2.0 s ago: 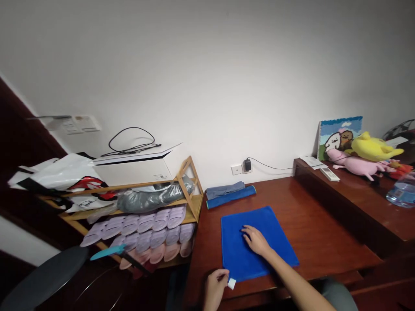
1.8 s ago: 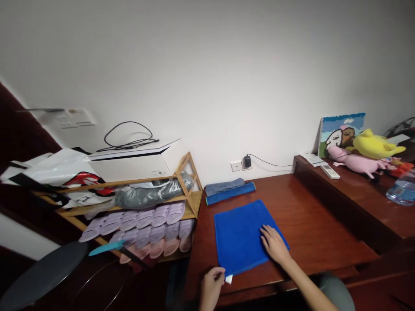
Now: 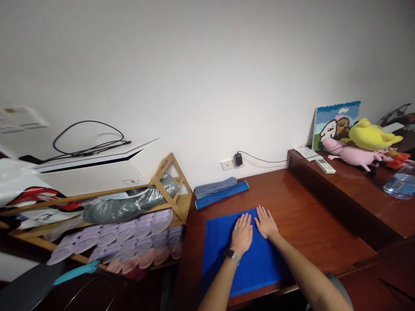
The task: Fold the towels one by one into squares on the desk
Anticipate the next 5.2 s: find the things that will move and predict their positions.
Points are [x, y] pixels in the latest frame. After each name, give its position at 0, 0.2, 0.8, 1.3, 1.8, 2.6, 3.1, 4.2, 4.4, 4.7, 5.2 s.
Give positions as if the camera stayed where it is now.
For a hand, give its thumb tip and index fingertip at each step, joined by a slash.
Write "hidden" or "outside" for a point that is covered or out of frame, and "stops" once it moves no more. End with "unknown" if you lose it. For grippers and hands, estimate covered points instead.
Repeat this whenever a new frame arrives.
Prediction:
left hand: [245, 230]/[247, 220] [257, 222]/[255, 212] [214, 224]/[212, 215] [223, 224]/[222, 215] [251, 223]/[247, 213] [223, 224]/[222, 213] [254, 221]/[251, 211] [222, 226]/[218, 217] [259, 231]/[256, 219] [238, 238]/[233, 225] [217, 240]/[212, 229]
right hand: [255, 218]/[257, 208] [257, 219]/[257, 209] [257, 219]/[258, 208] [256, 221]/[258, 210] [257, 221]/[259, 210] [256, 221]/[258, 210] [257, 221]/[258, 210] [259, 228]/[261, 217] [260, 229]/[260, 218] [259, 229]/[261, 217] [260, 235]/[262, 222]

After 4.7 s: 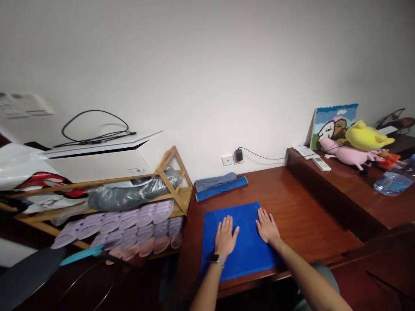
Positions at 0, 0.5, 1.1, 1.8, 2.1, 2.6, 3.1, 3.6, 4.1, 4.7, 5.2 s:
left hand: [236, 228]/[231, 217] [215, 230]/[211, 220] [252, 233]/[249, 219] [208, 243]/[204, 231] [207, 244]/[204, 232] [261, 248]/[258, 230] [213, 256]/[208, 242] [224, 250]/[220, 235] [246, 235]/[243, 222] [215, 235]/[211, 223] [213, 236]/[210, 225]
right hand: [256, 221]/[258, 210] [257, 226]/[259, 215] [259, 232]/[260, 220] [260, 233]/[261, 221] [262, 248]/[263, 233] [262, 248]/[263, 233] [262, 248]/[264, 232] [259, 235]/[261, 222] [259, 234]/[260, 222] [255, 223]/[256, 213] [252, 215]/[255, 205]

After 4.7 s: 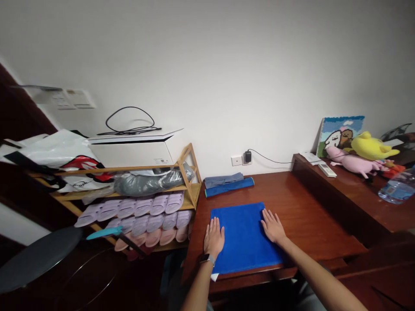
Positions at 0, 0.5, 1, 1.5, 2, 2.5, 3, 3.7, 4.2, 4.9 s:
left hand: [222, 228]/[218, 217] [221, 229]/[218, 219] [255, 214]/[253, 206] [217, 215]/[215, 207] [246, 212]/[244, 203] [215, 217]/[215, 208] [225, 214]/[224, 205] [225, 213]/[221, 206] [221, 215]/[215, 207] [229, 229]/[226, 216]

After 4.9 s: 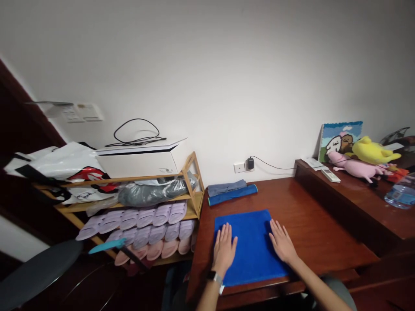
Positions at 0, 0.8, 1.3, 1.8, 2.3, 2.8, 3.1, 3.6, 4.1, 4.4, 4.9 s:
left hand: [235, 238]/[231, 224] [281, 251]/[276, 236] [228, 262]/[221, 247] [201, 283]/[198, 265] [258, 247]/[256, 232] [229, 239]/[224, 229] [228, 240]/[223, 229] [226, 240]/[222, 229] [263, 234]/[262, 223] [222, 235]/[220, 225] [230, 234]/[228, 223]
right hand: [270, 232]/[270, 221] [276, 252]/[272, 237] stops

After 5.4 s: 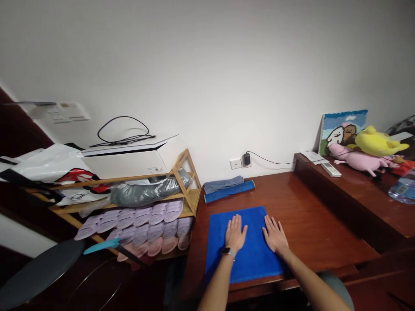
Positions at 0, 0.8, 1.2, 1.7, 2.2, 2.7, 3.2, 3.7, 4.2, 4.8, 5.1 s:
bright blue square towel: [243, 244] [243, 244] [243, 244] [243, 244] [243, 244] [243, 244] [243, 244] [256, 244] [270, 240] [285, 226] [287, 204]
left hand: [245, 227]/[241, 216] [227, 226]/[222, 216] [239, 223]/[236, 213] [238, 219]/[233, 211] [216, 222]/[214, 214] [225, 239]/[221, 227] [199, 239]/[195, 232] stops

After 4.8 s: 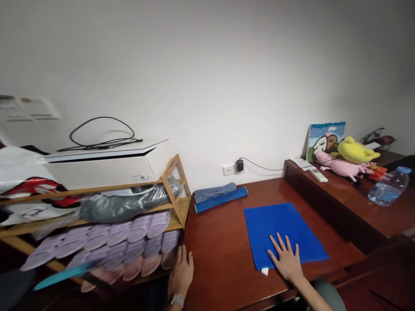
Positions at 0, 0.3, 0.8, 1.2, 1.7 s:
bright blue square towel: [281, 233] [281, 210] [276, 194] stops
blue towel with green trim: [222, 200] [222, 200] [222, 200] [222, 200] [216, 209]
right hand: [268, 251]/[270, 236] [272, 223]/[273, 213] [269, 203]/[270, 196] [254, 197]/[251, 193] [220, 212]/[217, 208]

